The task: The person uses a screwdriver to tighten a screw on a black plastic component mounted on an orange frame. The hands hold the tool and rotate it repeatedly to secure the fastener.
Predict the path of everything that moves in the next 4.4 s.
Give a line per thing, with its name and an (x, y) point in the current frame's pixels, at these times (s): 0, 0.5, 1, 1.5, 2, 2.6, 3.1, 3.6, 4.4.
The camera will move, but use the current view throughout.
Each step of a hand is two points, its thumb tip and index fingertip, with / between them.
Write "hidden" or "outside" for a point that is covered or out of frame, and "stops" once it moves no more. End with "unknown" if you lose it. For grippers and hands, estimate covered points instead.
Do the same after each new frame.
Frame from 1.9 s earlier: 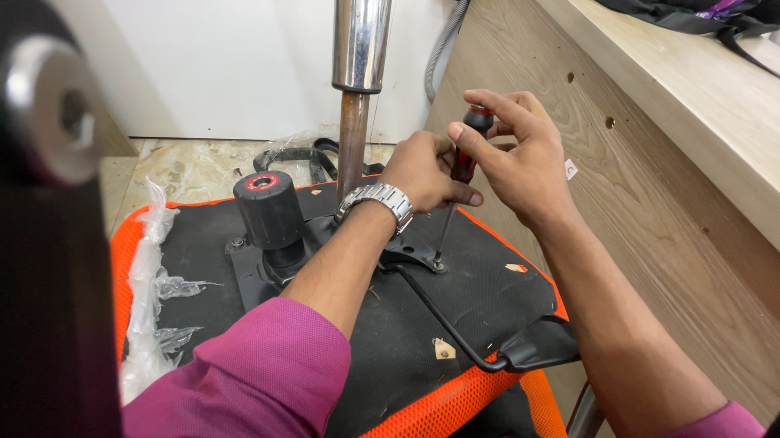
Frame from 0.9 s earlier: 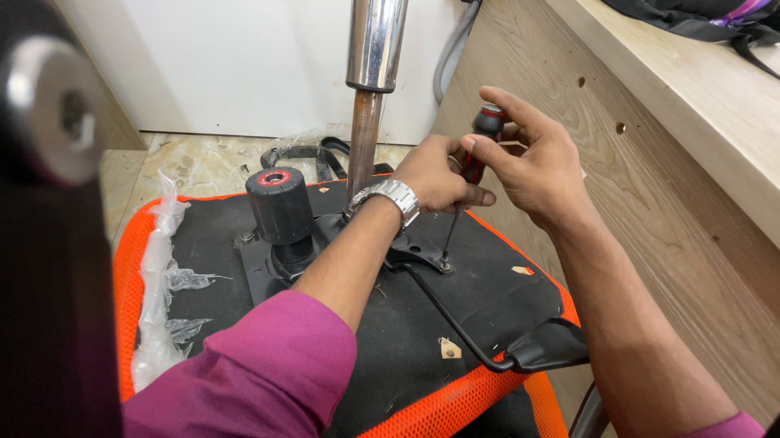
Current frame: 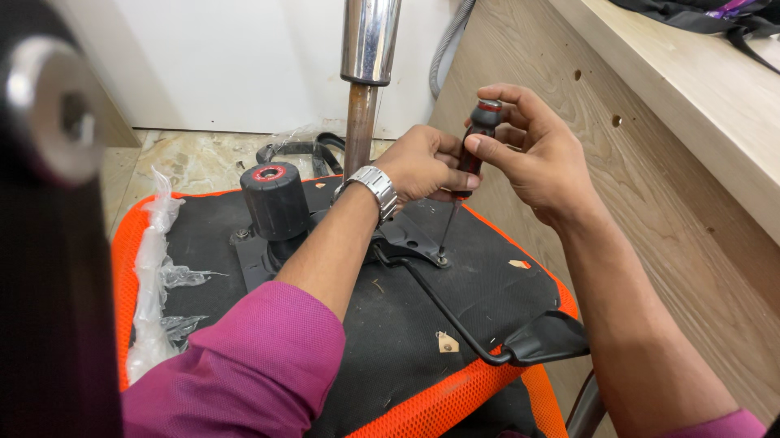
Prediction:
left hand: (476, 180)/(479, 163) (489, 188)/(473, 165) (481, 195)/(457, 165) (484, 198)/(464, 173) (479, 189)/(467, 167) (473, 187)/(463, 165) (467, 191)/(471, 174) (469, 193)/(473, 174) (474, 196)/(473, 167)
right hand: (471, 143)/(482, 96) (473, 137)/(489, 87) (459, 143)/(470, 96) (456, 141)/(473, 98) (459, 139)/(470, 95) (471, 142)/(471, 90) (465, 138)/(491, 71) (455, 140)/(470, 98) (459, 127)/(468, 101)

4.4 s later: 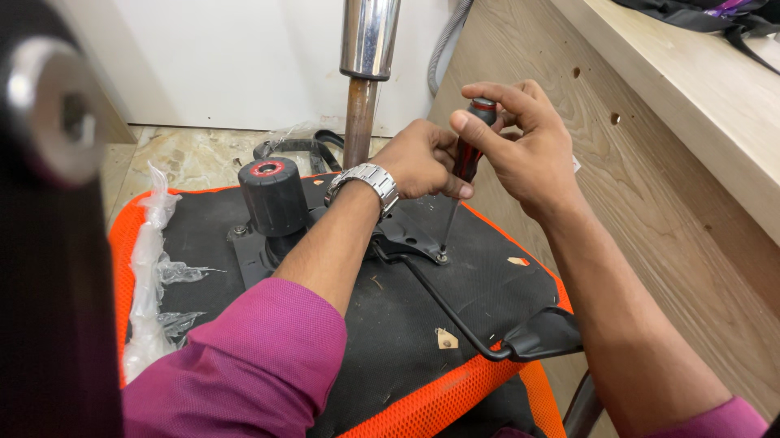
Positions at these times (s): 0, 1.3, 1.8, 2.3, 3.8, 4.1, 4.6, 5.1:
left hand: (473, 193)/(472, 164) (477, 188)/(467, 160) (477, 182)/(473, 165) (474, 173)/(478, 154) (473, 200)/(448, 180) (476, 181)/(475, 165) (481, 194)/(464, 172) (482, 191)/(462, 174)
right hand: (458, 123)/(467, 97) (459, 122)/(470, 94) (472, 130)/(474, 86) (471, 134)/(477, 86) (453, 142)/(466, 93) (457, 141)/(465, 82) stops

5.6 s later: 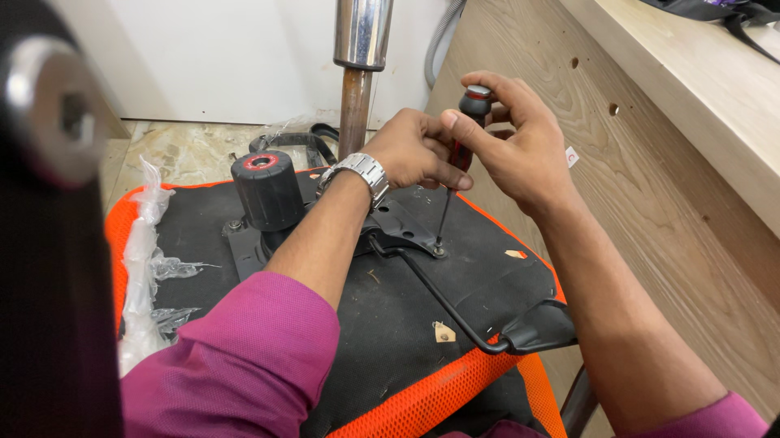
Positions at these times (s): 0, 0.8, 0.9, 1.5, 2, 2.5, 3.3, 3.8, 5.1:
red and black screwdriver: (461, 155) (459, 154) (453, 157) (454, 155) (458, 155) (450, 155) (449, 159) (445, 154) (453, 157)
left hand: (467, 185)/(459, 159) (470, 194)/(457, 164) (462, 195)/(455, 157) (468, 186)/(457, 162) (468, 179)/(459, 160) (462, 175)/(452, 158) (466, 191)/(452, 172) (453, 175)/(454, 164) (466, 181)/(460, 168)
right hand: (451, 123)/(466, 82) (450, 130)/(464, 80) (447, 133)/(466, 62) (453, 131)/(461, 79) (444, 126)/(458, 83) (452, 129)/(449, 78) (433, 132)/(444, 86) (439, 135)/(444, 75) (448, 131)/(457, 83)

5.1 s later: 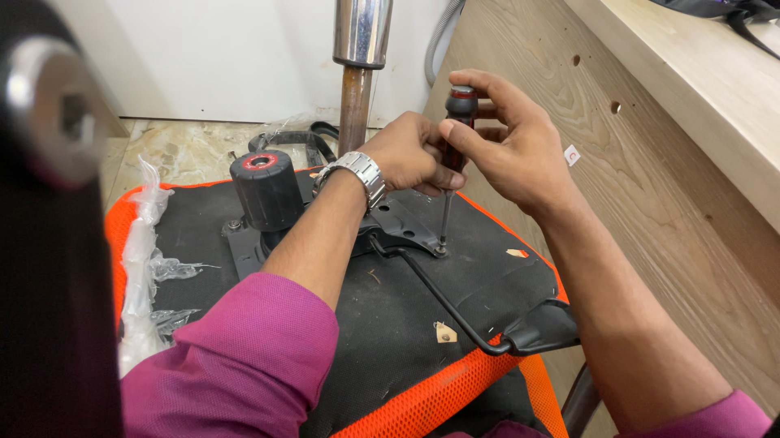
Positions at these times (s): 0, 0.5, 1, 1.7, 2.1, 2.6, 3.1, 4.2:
left hand: (467, 180)/(461, 167) (464, 174)/(475, 158) (459, 190)/(453, 169) (476, 187)/(454, 167) (474, 173)/(464, 161) (472, 168)/(466, 163) (473, 178)/(453, 160) (462, 169)/(460, 155)
right hand: (449, 130)/(457, 82) (454, 128)/(466, 79) (444, 126)/(460, 86) (444, 127)/(464, 78) (451, 122)/(464, 74) (458, 118)/(471, 70) (448, 120)/(463, 74) (442, 130)/(458, 80)

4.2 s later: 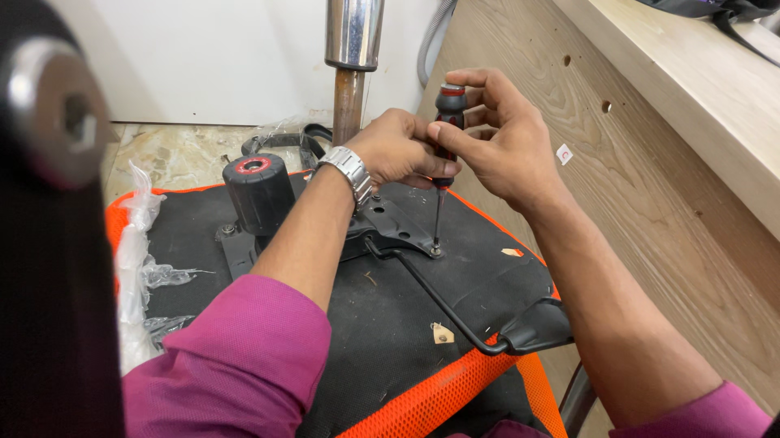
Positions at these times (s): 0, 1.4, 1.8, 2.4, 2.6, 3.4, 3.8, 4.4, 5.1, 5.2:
left hand: (455, 170)/(453, 156) (461, 162)/(455, 149) (472, 177)/(457, 150) (462, 170)/(440, 157) (467, 167)/(450, 146) (451, 160)/(452, 139) (463, 175)/(457, 151) (469, 170)/(457, 146) (480, 173)/(457, 149) (471, 170)/(462, 142)
right hand: (434, 131)/(450, 81) (452, 120)/(461, 81) (437, 120)/(462, 80) (436, 127)/(451, 82) (451, 129)/(459, 81) (457, 127)/(461, 79) (448, 124)/(468, 84) (447, 117)/(472, 85) (444, 118)/(460, 82) (444, 121)/(457, 86)

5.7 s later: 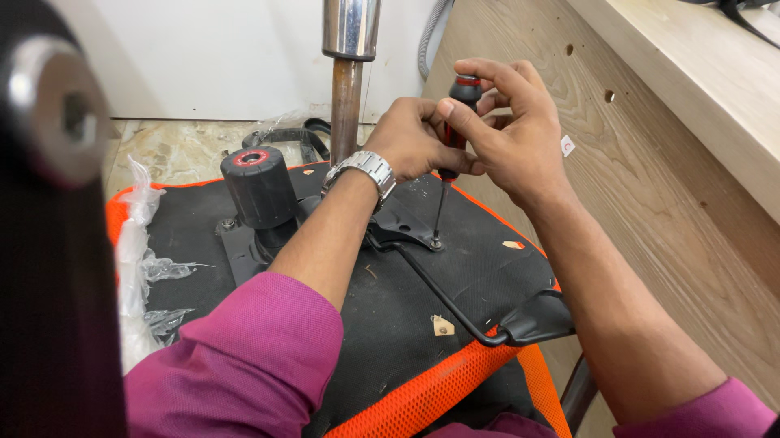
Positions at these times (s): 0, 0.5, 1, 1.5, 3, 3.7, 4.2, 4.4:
left hand: (478, 170)/(452, 149) (470, 174)/(451, 148) (465, 179)/(460, 157) (468, 181)/(449, 161) (464, 166)/(477, 146) (478, 189)/(455, 156) (472, 178)/(460, 150) (479, 182)/(447, 152)
right hand: (447, 110)/(459, 70) (459, 107)/(471, 66) (453, 108)/(461, 55) (436, 127)/(457, 58) (456, 114)/(480, 74) (452, 113)/(476, 80) (461, 101)/(475, 72) (463, 107)/(473, 66)

